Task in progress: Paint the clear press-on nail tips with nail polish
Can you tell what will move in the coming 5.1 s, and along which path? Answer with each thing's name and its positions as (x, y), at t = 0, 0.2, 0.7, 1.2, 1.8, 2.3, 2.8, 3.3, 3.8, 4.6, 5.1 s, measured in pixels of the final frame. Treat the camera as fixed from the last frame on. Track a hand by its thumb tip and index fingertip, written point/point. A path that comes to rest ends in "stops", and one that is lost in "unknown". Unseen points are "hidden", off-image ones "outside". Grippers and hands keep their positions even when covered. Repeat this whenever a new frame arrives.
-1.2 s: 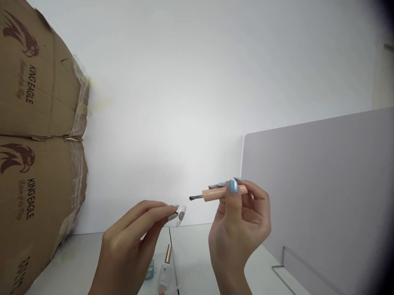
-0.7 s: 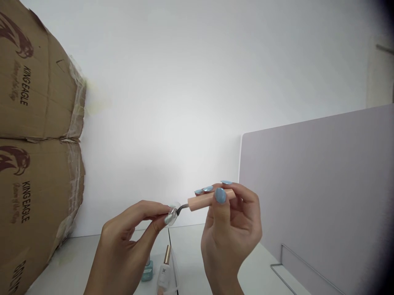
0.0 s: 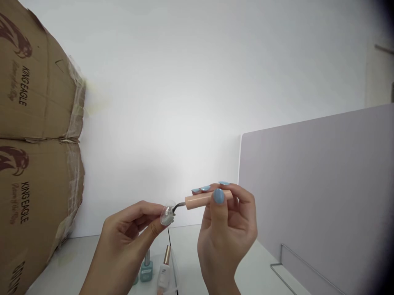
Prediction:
peach-handled nail polish brush: (203, 200) (207, 195) (203, 196) (199, 209) (206, 208) (208, 194) (201, 205) (207, 205) (206, 195) (213, 202) (208, 196)
left hand: (171, 212)/(167, 220) (170, 214)/(167, 222) (167, 214)/(169, 216) (165, 209)/(170, 210) (158, 212)/(170, 210) (156, 216)/(169, 214) (161, 211)/(171, 213) (166, 209)/(166, 213) (165, 214)/(166, 209) (162, 211)/(168, 214) (161, 216)/(171, 219)
right hand: (216, 185)/(222, 189) (221, 181)/(223, 185) (216, 181)/(220, 186) (212, 194)/(219, 194) (216, 192)/(225, 194) (218, 181)/(227, 186) (211, 189)/(221, 192) (223, 187)/(227, 191) (222, 182)/(223, 185) (226, 186)/(230, 191) (221, 182)/(228, 188)

